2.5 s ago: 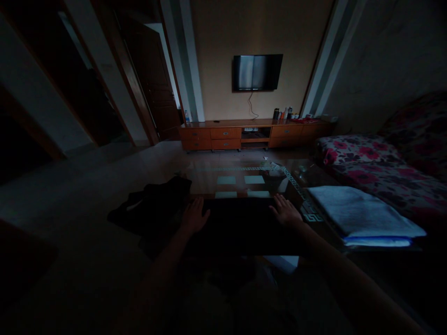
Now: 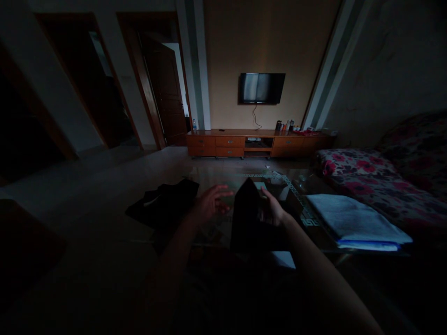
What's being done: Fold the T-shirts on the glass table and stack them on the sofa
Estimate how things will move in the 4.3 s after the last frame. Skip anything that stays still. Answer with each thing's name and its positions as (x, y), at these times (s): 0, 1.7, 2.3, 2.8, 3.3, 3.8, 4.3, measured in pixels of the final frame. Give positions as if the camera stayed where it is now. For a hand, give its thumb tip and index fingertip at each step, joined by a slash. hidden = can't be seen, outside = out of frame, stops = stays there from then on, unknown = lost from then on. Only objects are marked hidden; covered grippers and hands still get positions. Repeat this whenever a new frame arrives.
plain black T-shirt: (253, 220) (279, 227) (267, 221) (253, 240) (248, 238) (242, 237) (244, 244)
left hand: (219, 191)/(225, 192) (228, 223)/(229, 226) (238, 213)/(235, 194) (243, 222)/(241, 206) (246, 217)/(241, 207) (235, 214)/(229, 205) (224, 227)/(228, 215)
right hand: (258, 191)/(249, 201) (290, 212)/(294, 211) (264, 209)/(265, 205) (253, 223)/(253, 223) (252, 222)/(251, 218) (265, 224)/(267, 224) (274, 228)/(264, 219)

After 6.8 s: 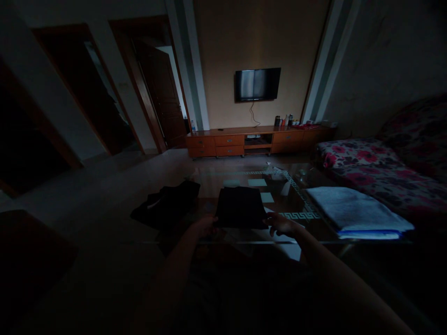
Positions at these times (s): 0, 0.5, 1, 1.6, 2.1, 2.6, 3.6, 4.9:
plain black T-shirt: (241, 207) (243, 208) (242, 209) (241, 207) (241, 208) (240, 224) (247, 223) (254, 221)
left hand: (222, 215)/(219, 218) (223, 217)/(220, 222) (221, 215)/(219, 209) (237, 216)/(236, 204) (239, 219)/(231, 207) (235, 215)/(232, 202) (225, 210)/(222, 205) (238, 213)/(243, 198)
right hand: (262, 222)/(264, 221) (263, 219)/(268, 224) (265, 216)/(269, 211) (239, 218)/(239, 207) (243, 215)/(248, 205) (235, 214)/(237, 203) (229, 219)/(242, 209) (241, 210)/(241, 199)

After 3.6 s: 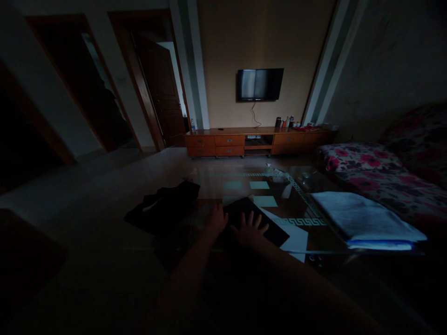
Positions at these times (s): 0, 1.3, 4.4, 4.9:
plain black T-shirt: (250, 229) (260, 229) hidden hidden
left hand: (226, 214)/(223, 209) (241, 219)/(246, 202) (242, 229)/(241, 230) (241, 228)/(241, 228)
right hand: (231, 224)/(244, 213) (244, 215)/(244, 203) unknown

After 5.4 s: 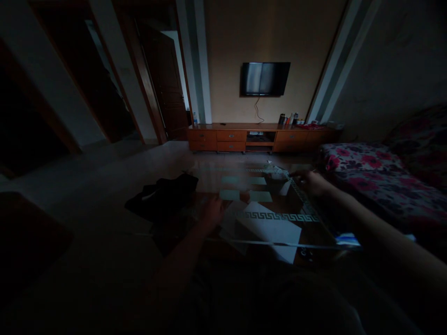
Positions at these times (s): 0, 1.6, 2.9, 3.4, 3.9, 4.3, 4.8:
black T-shirt with red logo: (163, 195) (249, 206) (257, 222) (243, 203) (243, 230) (240, 229) (239, 227)
left hand: (221, 207)/(222, 206) (219, 175)/(217, 171) (225, 209)/(227, 210) (203, 169)/(207, 163) (232, 227)/(234, 208) (228, 199)/(226, 197) (210, 195)/(207, 188)
right hand: (295, 178)/(289, 177) (270, 187)/(281, 173) (242, 242)/(251, 217) (264, 186)/(258, 187) (249, 216)/(257, 204) (265, 202)/(263, 201) (256, 205)/(266, 196)

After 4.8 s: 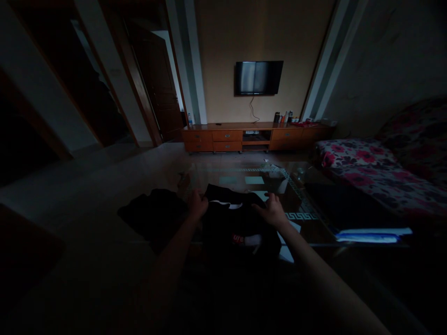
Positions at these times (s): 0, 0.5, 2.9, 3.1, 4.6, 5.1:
black T-shirt with red logo: (237, 229) (236, 229) (250, 231) (245, 204) (241, 221) (241, 219)
left hand: (207, 197)/(204, 190) (220, 224)/(219, 209) (115, 151)/(130, 151) (53, 107)/(82, 102) (35, 149)/(45, 165) (127, 158)/(135, 162)
right hand: (254, 206)/(264, 196) (247, 224)/(241, 209) (375, 149)/(375, 150) unknown

